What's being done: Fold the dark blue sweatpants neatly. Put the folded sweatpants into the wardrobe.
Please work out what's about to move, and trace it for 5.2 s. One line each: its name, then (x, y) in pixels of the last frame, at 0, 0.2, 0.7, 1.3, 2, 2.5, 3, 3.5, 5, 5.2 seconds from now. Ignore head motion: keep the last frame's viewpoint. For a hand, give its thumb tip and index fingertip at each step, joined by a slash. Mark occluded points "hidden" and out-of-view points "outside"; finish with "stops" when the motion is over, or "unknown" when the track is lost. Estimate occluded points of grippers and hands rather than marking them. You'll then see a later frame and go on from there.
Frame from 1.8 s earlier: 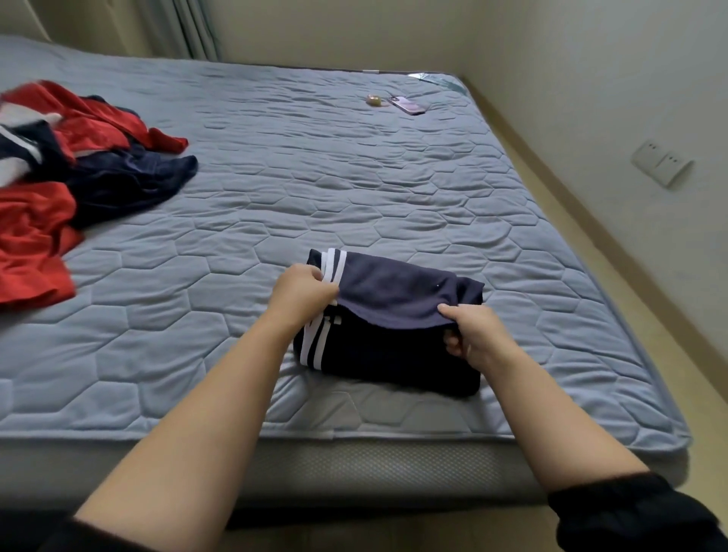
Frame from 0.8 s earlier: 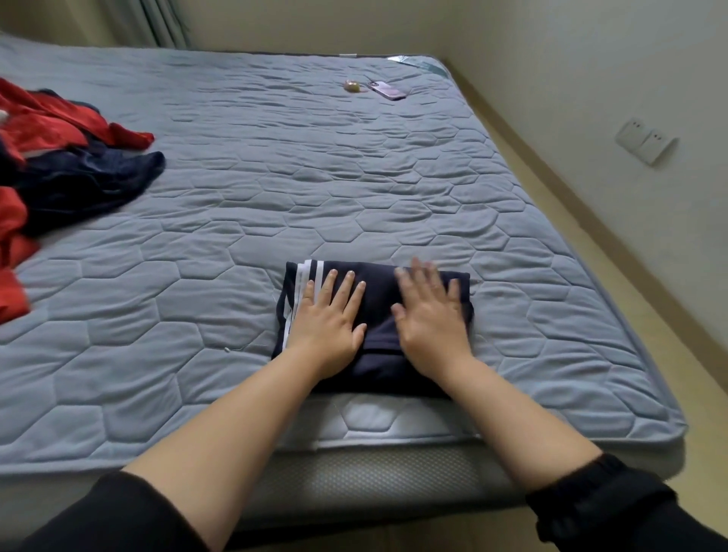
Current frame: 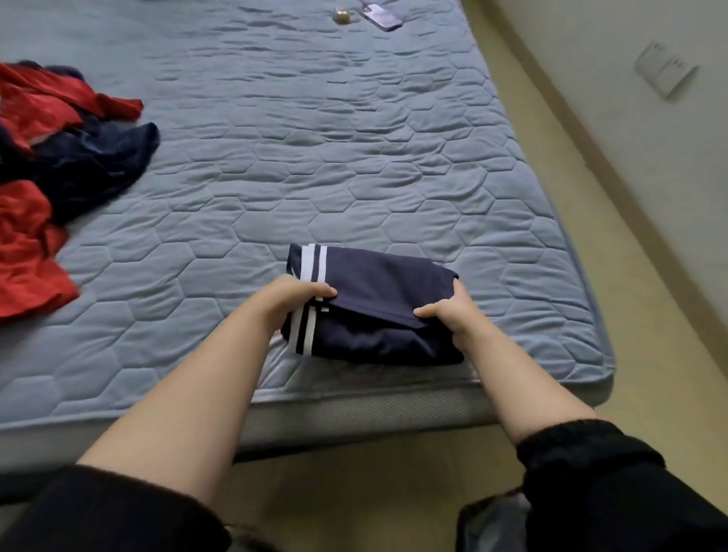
dark blue sweatpants with white stripes: (375, 305) (413, 327) outside hidden hidden hidden hidden hidden hidden hidden
left hand: (336, 294)/(330, 291) (361, 307)/(356, 317) (625, 332)/(608, 344) unknown
right hand: (412, 314)/(439, 283) (465, 334)/(468, 306) outside unknown

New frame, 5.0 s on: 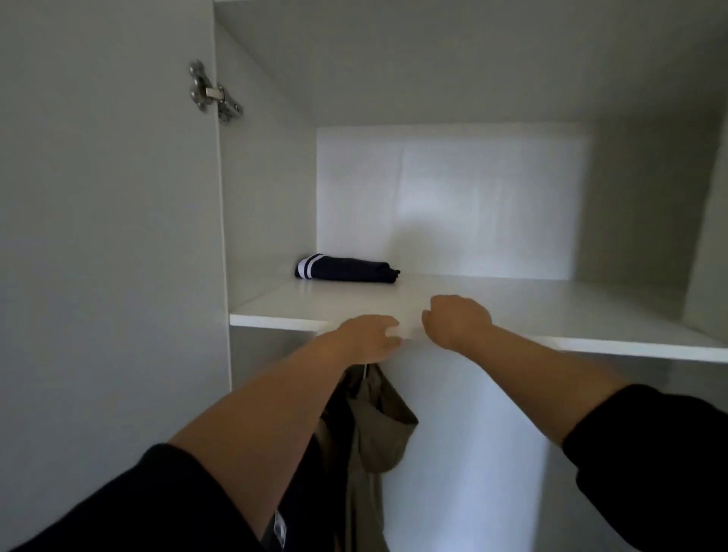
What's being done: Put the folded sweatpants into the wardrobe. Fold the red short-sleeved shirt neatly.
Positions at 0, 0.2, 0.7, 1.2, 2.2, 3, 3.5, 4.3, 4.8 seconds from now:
left hand: (398, 337)/(394, 322) (476, 425)/(465, 375) unknown
right hand: (431, 310)/(434, 314) (531, 396)/(533, 392) unknown

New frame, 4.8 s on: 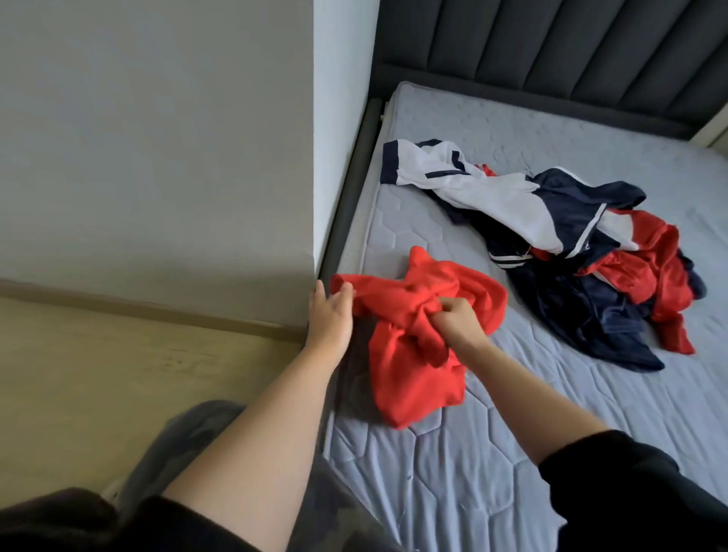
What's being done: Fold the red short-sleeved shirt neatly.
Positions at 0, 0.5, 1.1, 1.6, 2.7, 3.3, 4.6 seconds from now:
red short-sleeved polo shirt: (419, 332) (371, 301) (376, 317) (387, 322) (378, 323) (377, 317) outside
left hand: (348, 286)/(352, 294) (306, 282)/(326, 288) (339, 319)/(334, 314) (346, 310)/(346, 313) (365, 310)/(376, 291) (350, 285)/(350, 280) unknown
right hand: (432, 315)/(423, 322) (452, 268)/(447, 269) (407, 334)/(410, 310) (483, 318)/(486, 302) (401, 310)/(385, 306) (403, 322)/(403, 322) outside

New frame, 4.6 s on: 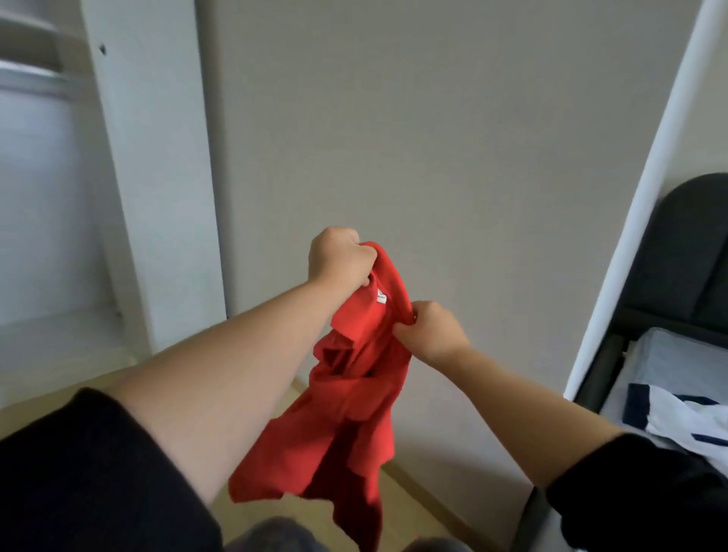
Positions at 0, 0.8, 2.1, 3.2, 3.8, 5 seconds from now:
red short-sleeved polo shirt: (341, 398) (375, 407) (448, 439) (451, 404) (524, 391) outside
left hand: (352, 259)/(356, 261) (319, 293)/(323, 312) (365, 330)/(374, 338) (401, 277)/(391, 280) (504, 214)/(479, 211) (627, 465)/(608, 458)
right hand: (398, 327)/(403, 333) (479, 299)/(473, 295) (539, 326)/(538, 335) (524, 291)/(531, 308) (674, 240)/(669, 273) outside

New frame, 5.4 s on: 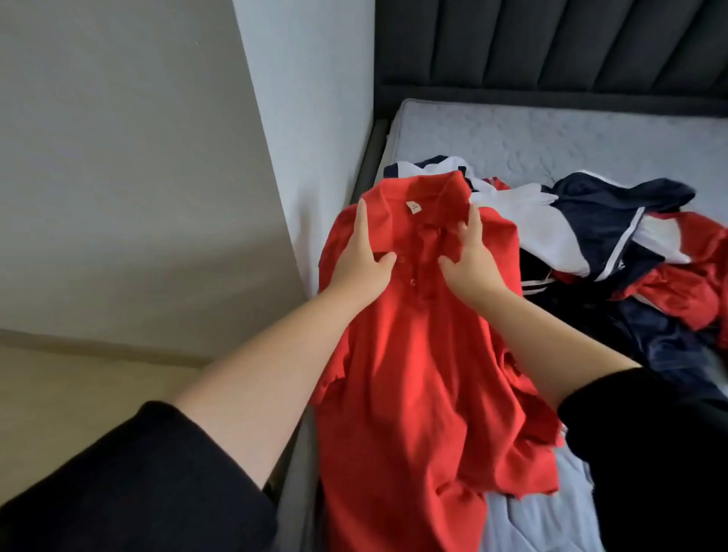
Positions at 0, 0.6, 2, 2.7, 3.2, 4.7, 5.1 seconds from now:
red short-sleeved polo shirt: (421, 364) (406, 400) (414, 395) (414, 396) (415, 393) (412, 387) (412, 397)
left hand: (387, 251)/(364, 205) (305, 343)/(290, 350) (407, 396)/(404, 362) (401, 397)/(401, 361) (401, 396)/(401, 360) (392, 407)/(385, 371) (463, 549)/(444, 474)
right hand: (448, 259)/(470, 208) (389, 371)/(413, 343) (511, 345)/(511, 348) (524, 338)/(530, 344) (573, 305)/(580, 306) (427, 389)/(443, 359) (517, 454)/(513, 431)

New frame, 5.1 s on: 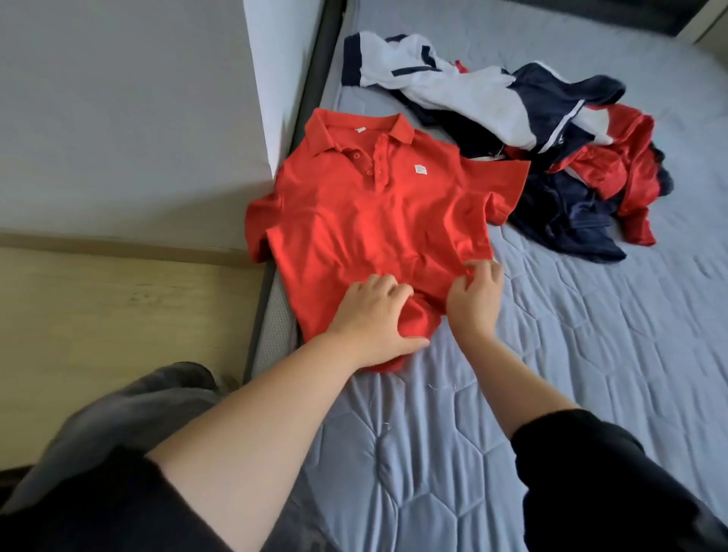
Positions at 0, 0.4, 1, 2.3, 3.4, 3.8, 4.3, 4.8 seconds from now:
red short-sleeved polo shirt: (381, 239) (384, 234) (386, 249) (387, 288) (398, 294) (400, 293) (397, 294) (394, 299)
left hand: (424, 338)/(409, 293) (371, 305)/(372, 297) (394, 317)/(388, 327) (379, 336)/(390, 337) (371, 353)/(380, 324) (284, 333)/(294, 338) (330, 366)/(314, 395) (316, 427)/(304, 466)
right hand: (466, 281)/(464, 266) (456, 305)/(459, 290) (564, 281)/(517, 281) (535, 330)/(555, 341) (584, 409)/(595, 399) (403, 349)/(396, 331) (342, 413)/(363, 395) (392, 429)/(380, 420)

